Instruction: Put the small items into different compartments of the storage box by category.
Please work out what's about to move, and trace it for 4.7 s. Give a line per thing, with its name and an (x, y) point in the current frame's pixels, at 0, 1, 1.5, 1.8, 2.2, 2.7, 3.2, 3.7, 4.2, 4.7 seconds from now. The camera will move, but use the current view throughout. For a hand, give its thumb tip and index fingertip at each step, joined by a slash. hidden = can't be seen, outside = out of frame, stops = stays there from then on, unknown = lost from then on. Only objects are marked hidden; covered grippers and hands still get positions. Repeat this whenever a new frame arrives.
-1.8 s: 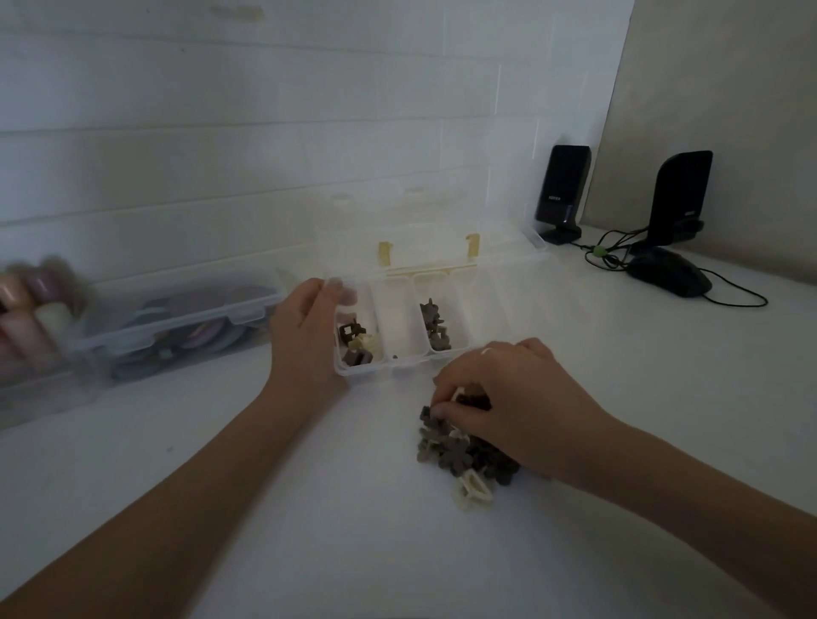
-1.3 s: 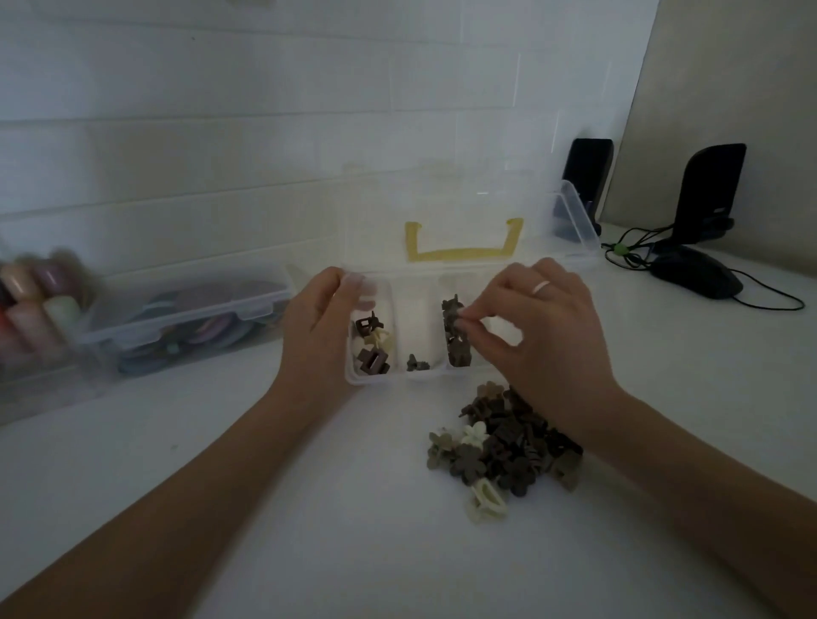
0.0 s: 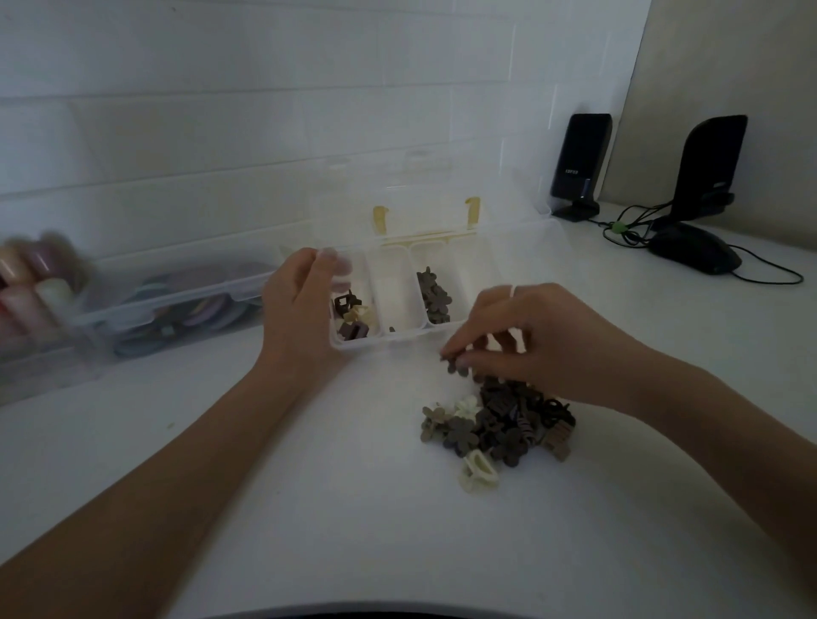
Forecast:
gray-brown flower hair clip: (456, 364) (447, 322) (446, 309) (446, 309) (446, 309) (446, 309) hidden hidden hidden hidden
tan flower hair clip: (484, 368) (484, 368) (484, 368) (484, 368) (480, 368) (474, 377) (463, 322) (427, 271) (430, 274) (433, 277)
right hand: (454, 361)/(437, 354) (463, 319)/(455, 318) (502, 308)/(461, 316) (496, 335)/(464, 339) (471, 372)/(457, 353) (467, 369)/(448, 354) (470, 338)/(437, 304) (431, 285)/(430, 285) (459, 281)/(417, 278) (522, 358)/(490, 347)

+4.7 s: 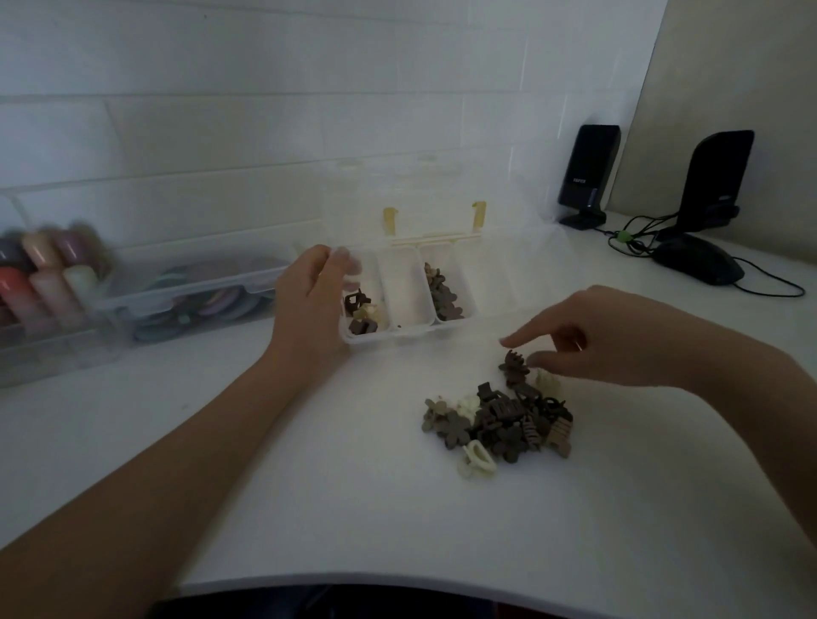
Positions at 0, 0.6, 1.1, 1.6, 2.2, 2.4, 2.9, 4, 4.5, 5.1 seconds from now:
clear compartment storage box with yellow handle: (439, 258) (437, 256) (451, 260) (450, 260) (451, 259) (450, 259) (451, 260) (447, 259) (450, 262) (477, 265)
brown butterfly hair clip: (513, 368) (502, 317) (513, 288) hidden hidden hidden hidden (504, 313) stops
brown butterfly hair clip: hidden (503, 381) (503, 381) (503, 381) (501, 380) (492, 332) (510, 290) hidden hidden hidden
dark brown square hair clip: hidden (488, 390) (488, 390) (488, 390) (488, 390) (488, 390) (488, 390) (487, 382) (488, 307) (484, 286)
left hand: (337, 248)/(355, 268) (335, 250)/(352, 271) (347, 248)/(361, 272) (346, 248)/(357, 272) (347, 251)/(363, 271) (346, 251)/(360, 273) (345, 249)/(362, 273) (344, 250)/(361, 273) (344, 248)/(361, 272) (367, 254)/(374, 281)
right hand: (522, 357)/(492, 345) (506, 331)/(511, 311) (520, 294)/(511, 277) (519, 306)/(489, 314) (496, 383)/(488, 379) (490, 340)/(499, 332) (517, 284)/(526, 289) (483, 387)/(488, 378) (491, 329)/(483, 285) (478, 301)/(494, 288)

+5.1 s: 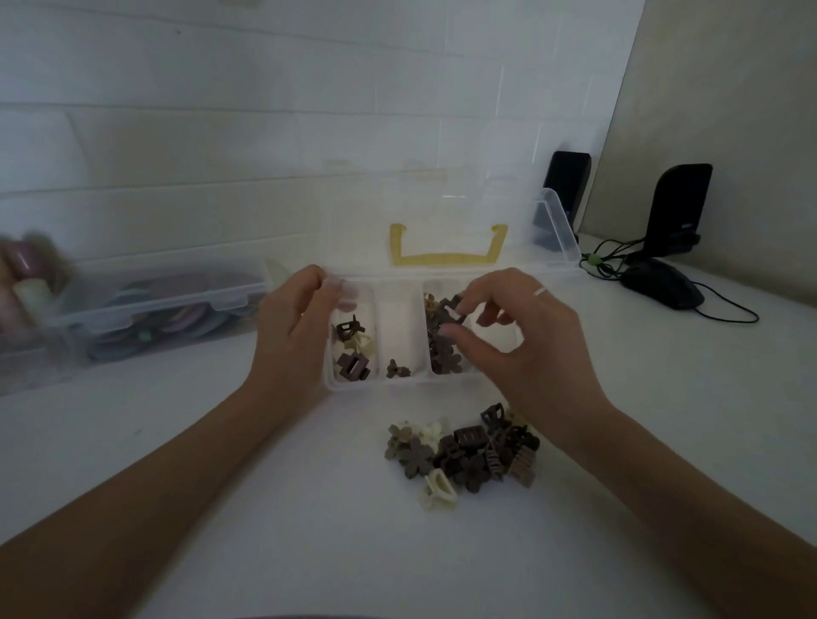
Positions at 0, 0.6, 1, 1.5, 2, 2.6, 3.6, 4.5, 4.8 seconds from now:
dark brown square hair clip: (452, 310) (341, 307) (356, 327) stops
cream flower hair clip: (430, 433) (430, 433) (430, 433) (420, 431) (427, 421) (419, 375) (432, 324) (434, 325) (435, 330)
left hand: (335, 276)/(344, 302) (329, 277)/(328, 311) (328, 278)/(345, 303) (326, 276)/(343, 297) (329, 275)/(345, 297) (328, 276)/(343, 305) (331, 278)/(326, 311) (331, 276)/(326, 311) (329, 277)/(345, 306)
right hand: (445, 326)/(460, 314) (344, 327)/(349, 325) (439, 436)/(413, 401) (414, 419)/(413, 421) (415, 405)/(400, 399) (422, 367)/(436, 375) (457, 335)/(429, 320) (489, 336)/(433, 323) (384, 448)/(364, 407)

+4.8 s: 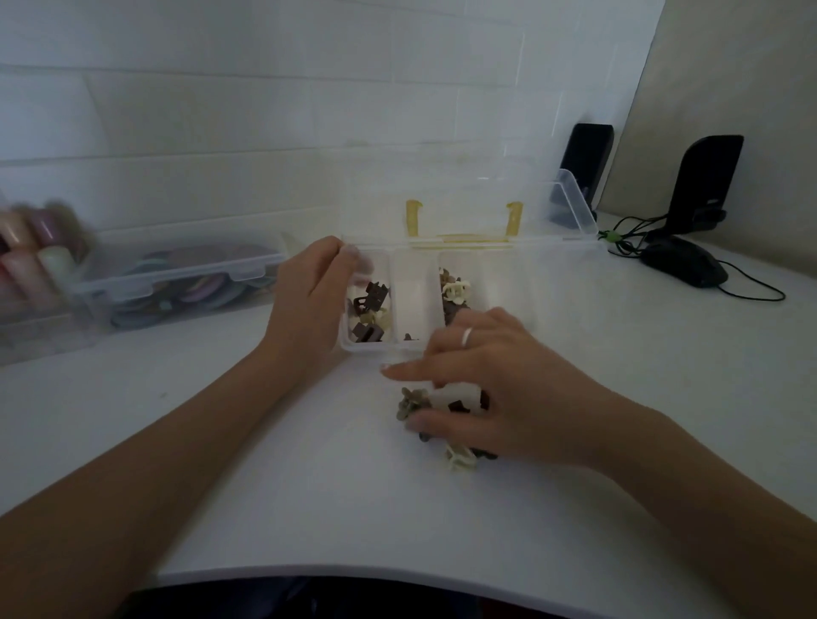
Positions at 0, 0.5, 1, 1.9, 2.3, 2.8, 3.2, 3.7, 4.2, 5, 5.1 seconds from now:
clear compartment storage box with yellow handle: (463, 259) (462, 259) (467, 264) (479, 267) (458, 262) (461, 262) (462, 262) (456, 258) stops
taupe flower hair clip: (412, 403) (416, 400) (499, 266) (469, 275) (454, 268) stops
dark gray flower hair clip: (425, 434) (425, 434) (425, 434) (425, 434) (425, 434) (429, 407) (472, 311) (466, 316) stops
dark brown square hair clip: (458, 408) (458, 408) (458, 408) (458, 408) (458, 408) (458, 408) (458, 408) (458, 408) (440, 390) (365, 313) (369, 312)
left hand: (347, 246)/(363, 276) (348, 245)/(364, 268) (346, 251)/(353, 281) (362, 253)/(377, 283) (345, 252)/(366, 278) (345, 248)/(362, 278) (346, 250)/(364, 279) (343, 251)/(365, 280) (342, 248)/(361, 277) (346, 246)/(341, 281) (347, 249)/(350, 285)
right hand: (404, 412)/(383, 374) (403, 405)/(389, 389) (488, 274)/(502, 272) (484, 278)/(470, 264) (440, 389)/(427, 365) (431, 396)/(429, 397) (478, 299)/(479, 307) (452, 370)/(444, 360) (434, 402)/(448, 393) (363, 307)/(355, 310) (384, 313)/(366, 292)

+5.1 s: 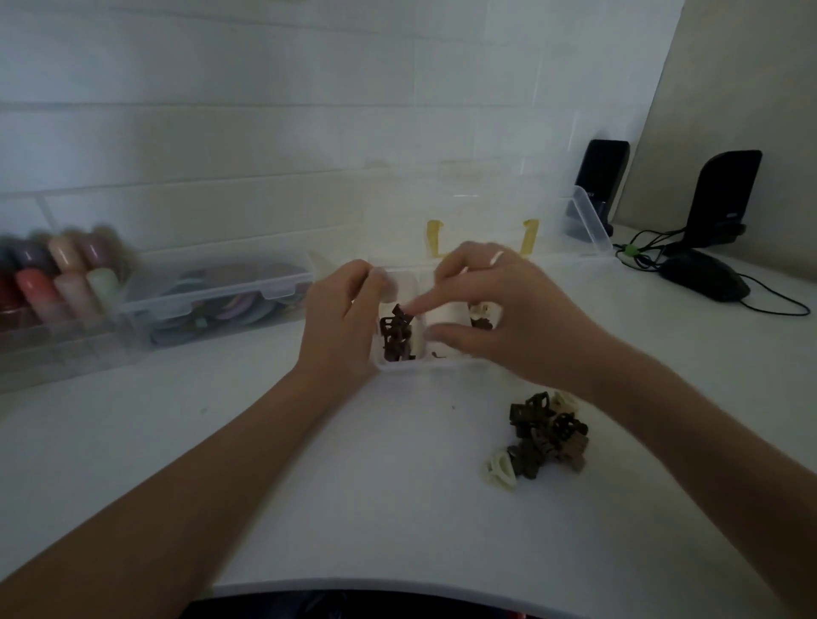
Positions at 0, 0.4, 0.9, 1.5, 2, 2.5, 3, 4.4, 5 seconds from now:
cream triangular hair clip: (500, 468) (496, 448) (476, 458) (573, 289) (586, 280) (559, 298) hidden hidden hidden
dark brown square hair clip: (522, 415) (522, 415) (522, 415) (522, 415) (522, 415) (522, 415) (522, 415) (502, 328) (375, 298)
left hand: (378, 270)/(380, 305) (374, 270)/(390, 297) (374, 269)/(391, 294) (376, 267)/(386, 287) (366, 268)/(378, 289) (359, 270)/(363, 291) (358, 266)/(370, 292) (370, 266)/(373, 298) (361, 266)/(364, 298)
right hand: (418, 334)/(401, 314) (490, 469)/(486, 447) (471, 458)/(432, 444) (564, 299)/(569, 287) (595, 282)/(593, 277) (566, 302)/(568, 299) (536, 333)/(535, 332) (489, 338)/(513, 320) (391, 304)/(398, 309)

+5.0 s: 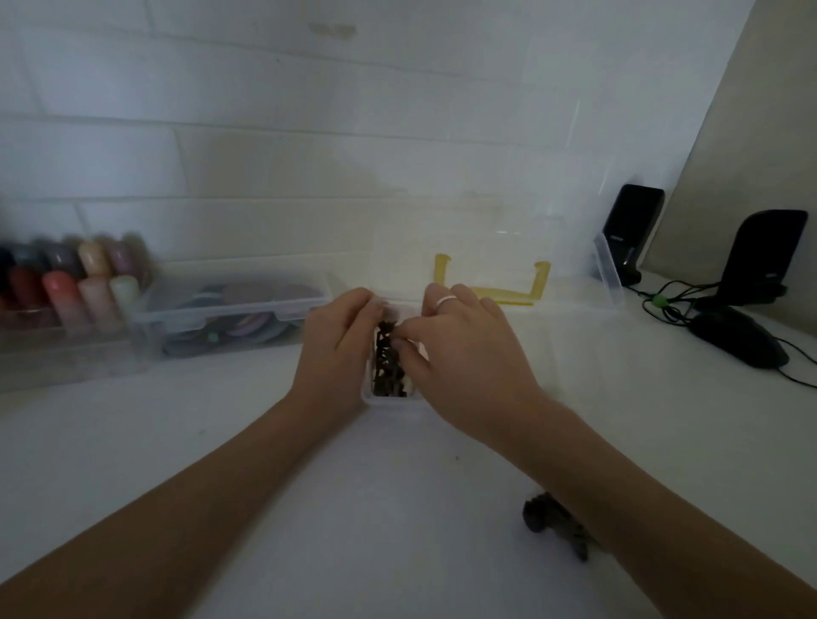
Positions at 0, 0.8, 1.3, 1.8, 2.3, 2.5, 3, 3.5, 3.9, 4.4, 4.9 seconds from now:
clear compartment storage box with yellow handle: (489, 319) (500, 321) (499, 321) (506, 323) (513, 325) (515, 326) (504, 329) (505, 331) (499, 323) (494, 320) (505, 327)
dark brown square hair clip: (387, 334) (406, 347) stops
gray-brown triangular hair clip: (551, 460) (552, 459) (537, 438) (549, 427) (572, 415) (574, 408) (630, 388) (603, 423) stops
pale cream claw hair clip: (566, 464) (566, 464) (566, 464) (566, 464) (566, 464) (566, 464) (566, 464) (566, 464) (566, 464) (568, 454) (624, 376)
left hand: (376, 299)/(376, 331) (385, 300)/(392, 329) (384, 300)/(385, 329) (390, 300)/(395, 327) (394, 299)/(398, 326) (396, 300)/(401, 325) (377, 299)/(378, 327) (380, 302)/(384, 327) (381, 298)/(380, 327) (378, 297)/(380, 325) (385, 301)/(384, 333)
right hand: (402, 341)/(410, 347) (558, 430)/(514, 397) (544, 445)/(542, 436) (540, 439)/(557, 420) (570, 421)/(561, 404) (566, 421)/(574, 410) (615, 396)/(621, 384) (595, 397)/(592, 380) (583, 438)/(575, 427) (568, 455)/(556, 429) (626, 390)/(617, 351)

